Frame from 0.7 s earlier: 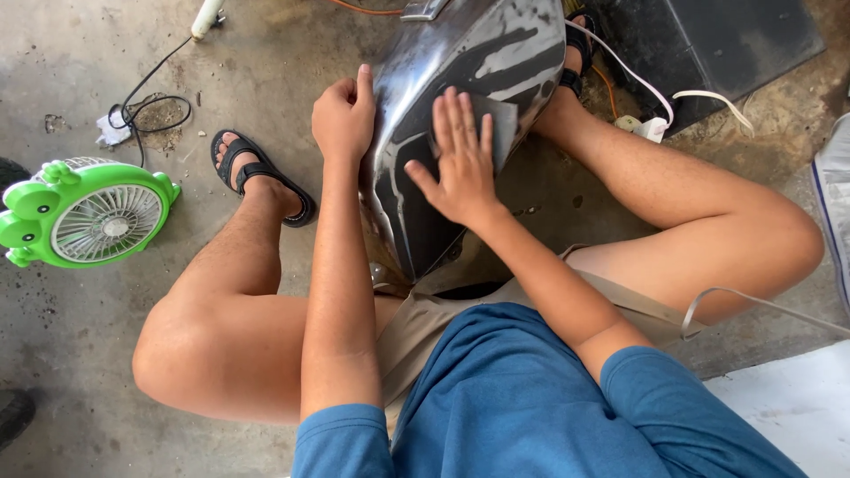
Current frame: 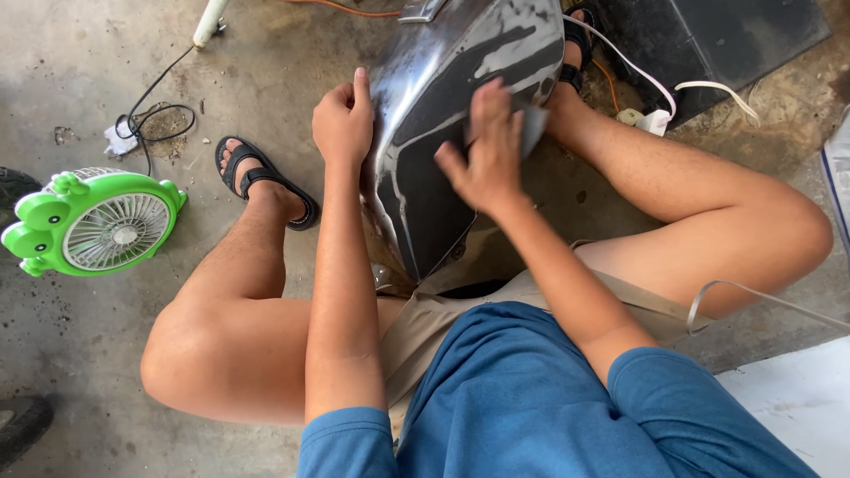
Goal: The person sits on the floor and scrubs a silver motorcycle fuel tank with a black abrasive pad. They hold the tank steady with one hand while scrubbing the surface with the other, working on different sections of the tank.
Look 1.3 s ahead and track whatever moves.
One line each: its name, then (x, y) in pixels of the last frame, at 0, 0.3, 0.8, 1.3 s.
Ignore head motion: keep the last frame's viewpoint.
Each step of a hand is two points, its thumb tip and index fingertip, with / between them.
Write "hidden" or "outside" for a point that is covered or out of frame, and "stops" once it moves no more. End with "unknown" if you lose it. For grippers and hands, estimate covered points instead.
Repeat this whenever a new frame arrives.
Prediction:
dark gray abrasive pad: (515, 129) (491, 152) (532, 133) (526, 146)
right hand: (440, 152)/(479, 94) (424, 181)/(468, 117) (454, 137)/(505, 91) (457, 139)/(513, 98)

